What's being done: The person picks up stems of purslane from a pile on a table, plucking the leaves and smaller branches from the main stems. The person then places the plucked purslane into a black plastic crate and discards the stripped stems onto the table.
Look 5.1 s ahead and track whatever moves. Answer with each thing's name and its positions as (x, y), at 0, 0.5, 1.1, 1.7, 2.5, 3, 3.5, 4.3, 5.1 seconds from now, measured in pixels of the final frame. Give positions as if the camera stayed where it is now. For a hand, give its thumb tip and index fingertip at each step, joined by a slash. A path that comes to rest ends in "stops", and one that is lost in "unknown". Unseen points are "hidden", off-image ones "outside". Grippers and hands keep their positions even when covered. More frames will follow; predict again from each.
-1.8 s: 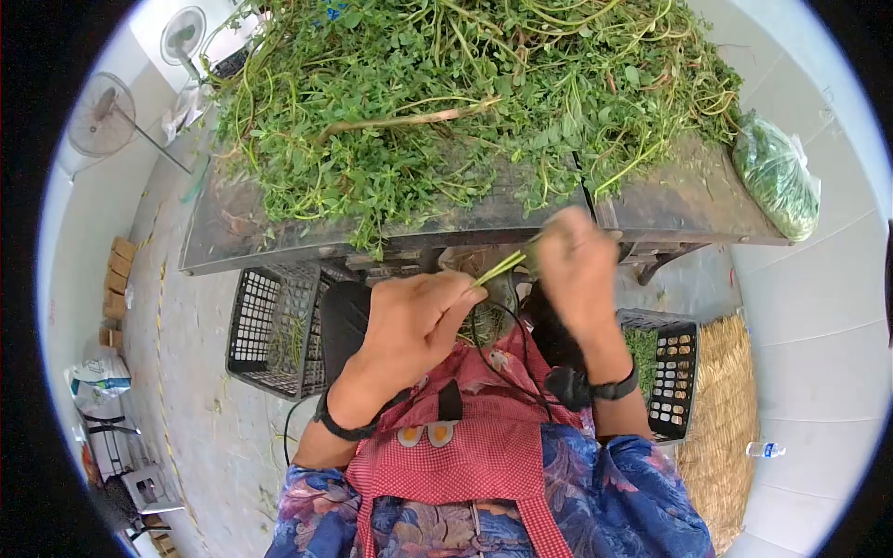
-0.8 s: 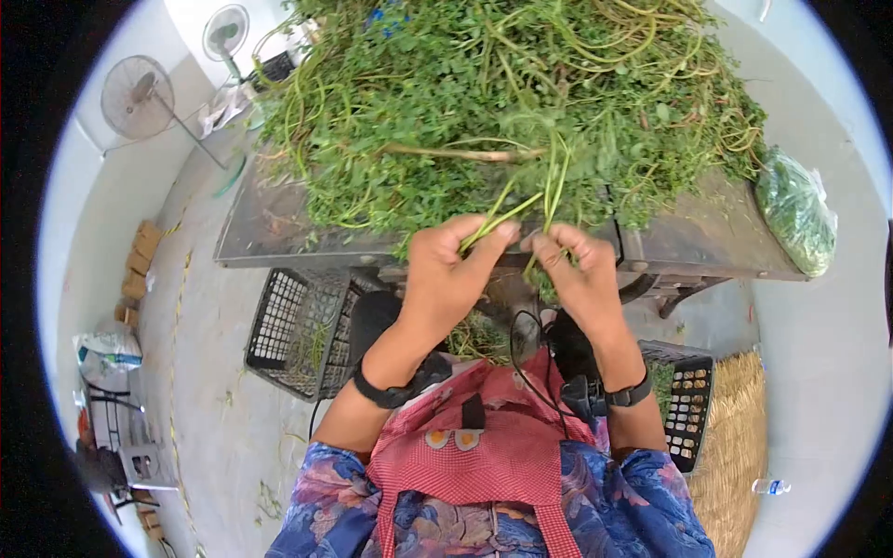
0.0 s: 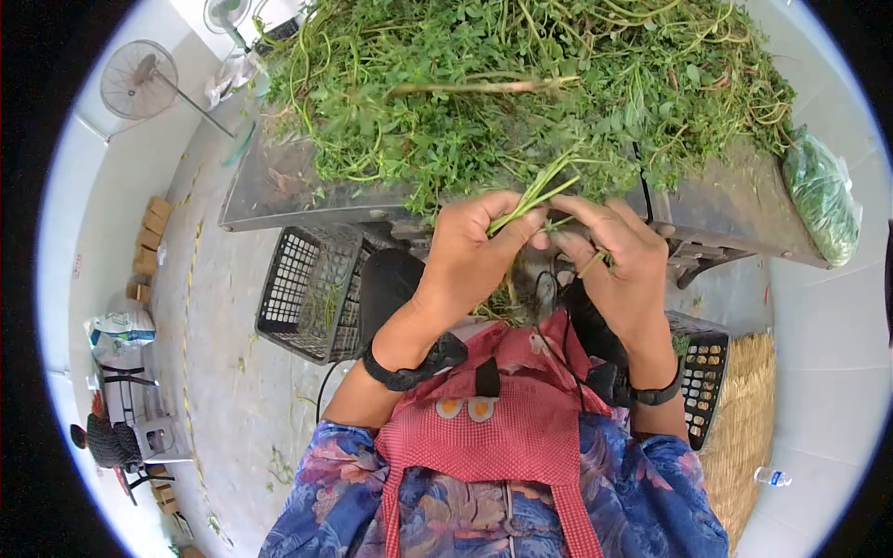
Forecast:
bunch of stripped purslane stems: (512, 215) (530, 236) (504, 223) (520, 250) (509, 256) (518, 269) (503, 260) (519, 291) (496, 264)
small leafy purslane sprig: (555, 179) (568, 188) (586, 202) (562, 241) (584, 265) (584, 247) (569, 269) (590, 279) (588, 272)
handful of plucked purslane leaves: hidden hidden (685, 258) (586, 251) (627, 257) (632, 227) (616, 254) (638, 218) (633, 257)
left hand: (535, 220)/(540, 219) (531, 241)/(542, 215) (517, 219)/(530, 207) (531, 239)/(534, 222) (515, 243)/(524, 230) (522, 260)/(536, 244) (507, 264)/(527, 245) (523, 268)/(528, 257) (513, 265)/(519, 258)
right hand: (565, 237)/(567, 212) (556, 254)/(553, 242) (670, 227)/(672, 211) (557, 236)/(558, 221) (605, 228)/(594, 236) (623, 202)/(619, 210) (588, 247)/(582, 224) (655, 196)/(650, 202) (607, 236)/(601, 231)

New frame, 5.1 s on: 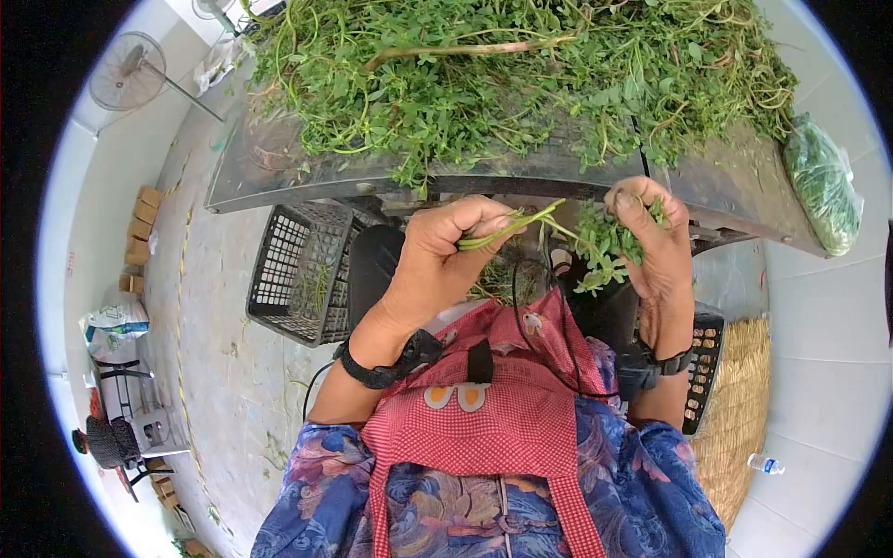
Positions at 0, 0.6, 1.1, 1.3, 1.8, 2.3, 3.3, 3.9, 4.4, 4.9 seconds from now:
bunch of stripped purslane stems: (488, 236) (493, 238) (510, 245) (506, 245) (497, 236) (509, 253) (286, 240) (326, 244) (330, 242) (265, 236)
small leafy purslane sprig: (589, 244) (571, 247) (564, 267) (561, 256) (563, 264) (567, 225) hidden hidden hidden hidden
handful of plucked purslane leaves: (635, 230) (610, 241) (581, 269) (580, 266) (581, 272) (598, 224) hidden hidden hidden hidden
left hand: (507, 237)/(513, 229) (513, 227)/(517, 224) (518, 243)/(524, 225) (513, 240)/(519, 224) (508, 225)/(508, 214) (523, 234)/(523, 230) (263, 194)/(277, 199) (292, 183)/(311, 200) (293, 182)/(312, 193) (248, 205)/(274, 209)
right hand: (607, 208)/(601, 202) (596, 212)/(585, 210) (570, 240)/(554, 230) (570, 223)/(561, 222) (580, 240)/(556, 234) (588, 195)/(582, 198) (711, 323)/(709, 335) (469, 229)/(452, 225) (468, 250)/(458, 257) (445, 266)/(446, 273)

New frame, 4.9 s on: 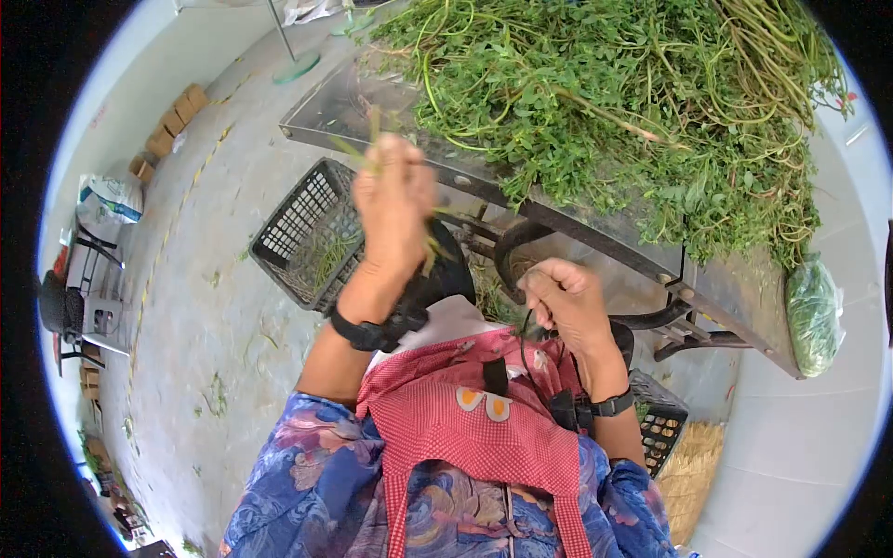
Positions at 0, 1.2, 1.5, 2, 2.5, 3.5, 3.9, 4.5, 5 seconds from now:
thick brownish purslane stalk: (611, 119) (582, 92) (621, 99) (601, 114) (580, 127) stops
tangled clump of leafy purslane: (523, 146) (523, 146) (502, 94) (554, 82) (674, 89) hidden hidden hidden hidden
long branching green purslane stem: (433, 91) (433, 91) (433, 91) (433, 91) (433, 91) (474, 26) (479, 26) (481, 38) (491, 16)
left hand: (391, 138)/(414, 156) (481, 142)/(474, 111) (482, 151)/(479, 130) (503, 130)/(520, 108) (647, 160)/(650, 141) (473, 62)/(460, 32) (450, 44)/(443, 35) (452, 58)/(453, 61) (562, 124)/(558, 119)
right hand: (528, 274)/(522, 282) (616, 135)/(624, 124) (670, 149)/(671, 149) (641, 167)/(647, 165) (614, 151)/(623, 135) (607, 135)/(587, 147) (629, 135)/(605, 150) (664, 136)/(645, 148) (564, 63)/(546, 77)

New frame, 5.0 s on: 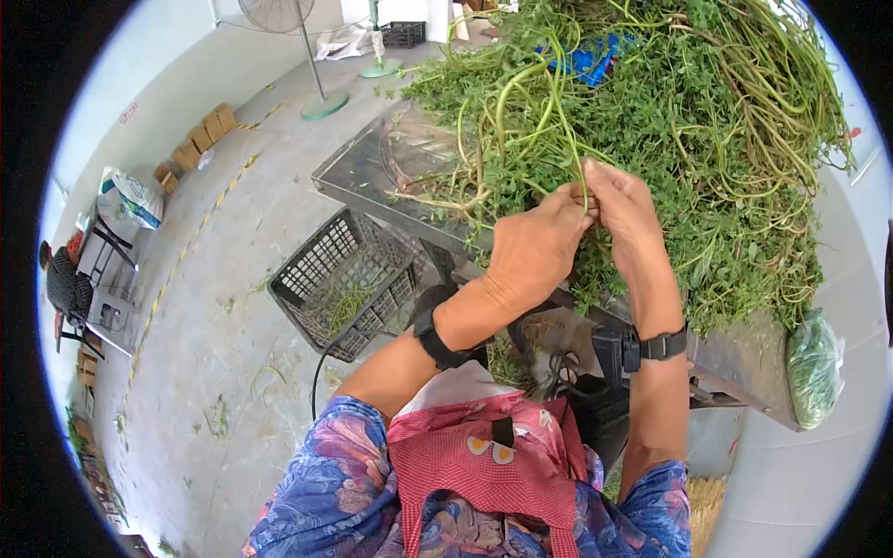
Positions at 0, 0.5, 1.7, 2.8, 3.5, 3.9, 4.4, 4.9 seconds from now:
long branching green purslane stem: (530, 126) (543, 133) (576, 194) (576, 199) (578, 213) (584, 202) (585, 188) (562, 157)
curved forked purslane branch: hidden hidden (649, 147) (630, 145) (596, 160) (600, 149) (610, 140) (620, 129)
left hand: (583, 222)/(580, 216) (511, 167)/(507, 157) (571, 207)/(572, 198) (560, 213)/(561, 192) (550, 222)/(564, 207) (571, 221)/(579, 201) (586, 208)/(584, 197) (572, 174)/(562, 176)
right hand: (589, 161)/(571, 170) (678, 193)/(663, 196) (657, 212)/(666, 196) (645, 162)/(622, 156) (623, 160)/(599, 159) (628, 156)/(603, 157) (651, 128)/(629, 125) (644, 155)/(654, 135)

